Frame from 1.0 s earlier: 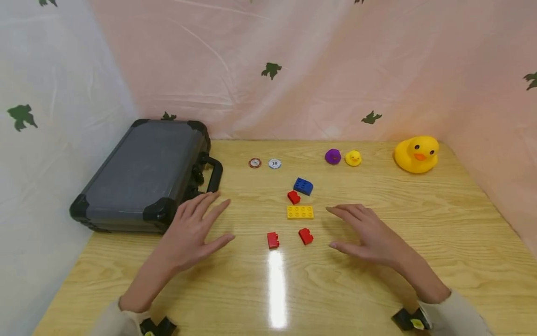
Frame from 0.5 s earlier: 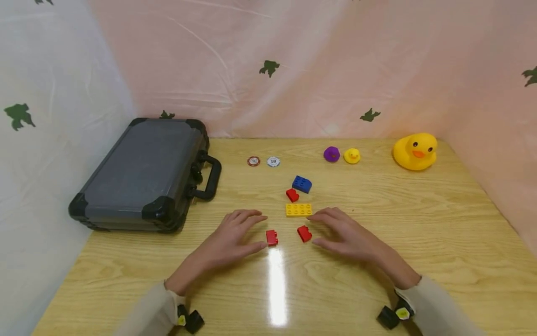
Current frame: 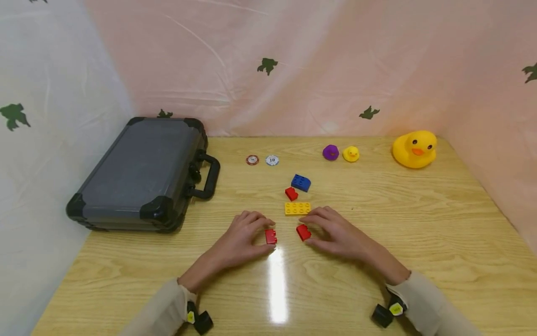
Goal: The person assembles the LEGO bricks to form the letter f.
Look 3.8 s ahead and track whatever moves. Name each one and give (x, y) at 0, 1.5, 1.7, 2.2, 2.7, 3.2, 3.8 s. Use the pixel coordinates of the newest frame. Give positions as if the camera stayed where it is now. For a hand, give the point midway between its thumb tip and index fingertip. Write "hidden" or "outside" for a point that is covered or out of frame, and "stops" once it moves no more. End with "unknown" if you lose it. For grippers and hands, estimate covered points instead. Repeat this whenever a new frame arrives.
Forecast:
small red LEGO brick: (271, 236) (279, 231) (281, 230) stops
small red LEGO brick: (304, 231) (305, 229) (306, 228) (306, 227) (301, 228) (295, 228) (292, 227)
left hand: (275, 236) (283, 232) stops
right hand: (304, 232) (307, 231) (308, 230) (308, 229) (303, 230) (296, 231) (293, 229)

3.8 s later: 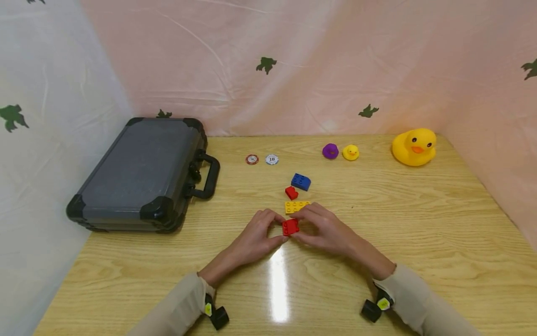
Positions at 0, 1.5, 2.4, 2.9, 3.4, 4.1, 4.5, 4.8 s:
right hand: (294, 229) (288, 228) (286, 228) (286, 228) (285, 228) (298, 217) (304, 210) (304, 208)

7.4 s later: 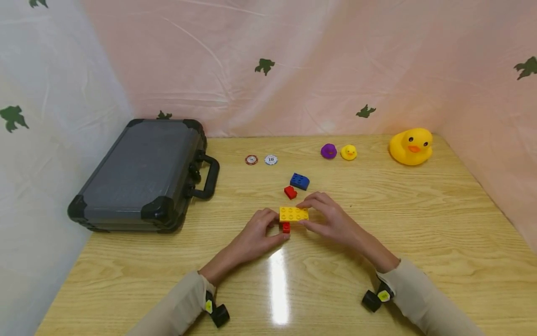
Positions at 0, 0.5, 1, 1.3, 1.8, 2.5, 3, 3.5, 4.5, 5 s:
right hand: (301, 217) (298, 221) (297, 223) (295, 223) (295, 224) (295, 223) (294, 224) (294, 224) (300, 199) (295, 194)

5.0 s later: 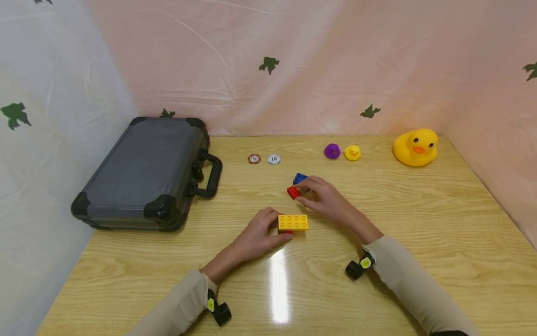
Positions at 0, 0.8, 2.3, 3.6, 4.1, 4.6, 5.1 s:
small red LEGO brick: (294, 192) (294, 192) (294, 193) (295, 208) (293, 214) (292, 217) (291, 218)
right hand: (298, 194) (294, 193) (295, 194) (296, 209) (295, 216) (293, 219) (291, 219)

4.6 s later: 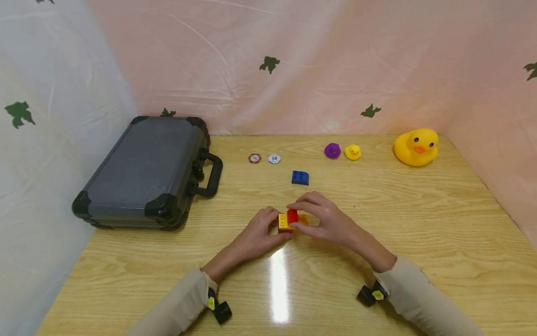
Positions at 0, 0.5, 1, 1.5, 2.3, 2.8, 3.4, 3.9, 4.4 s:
right hand: (293, 218) (291, 218) (292, 218) (291, 219) (290, 221) (290, 220) (290, 220) (291, 216) (304, 188)

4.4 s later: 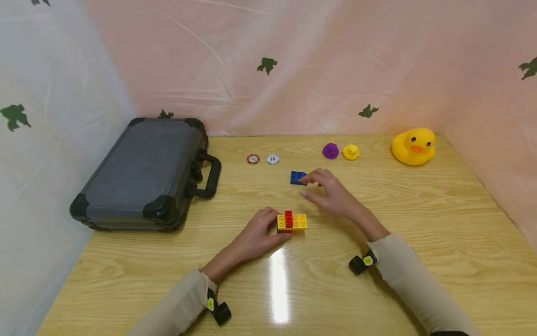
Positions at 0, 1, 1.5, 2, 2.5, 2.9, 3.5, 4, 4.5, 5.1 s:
blue LEGO brick: (298, 178) (298, 178) (299, 177) (298, 178) (299, 185) (297, 192) (297, 202) (296, 211) stops
right hand: (302, 188) (301, 177) (300, 177) (300, 178) (301, 185) (300, 194) (300, 203) (300, 212) (299, 215) (298, 216)

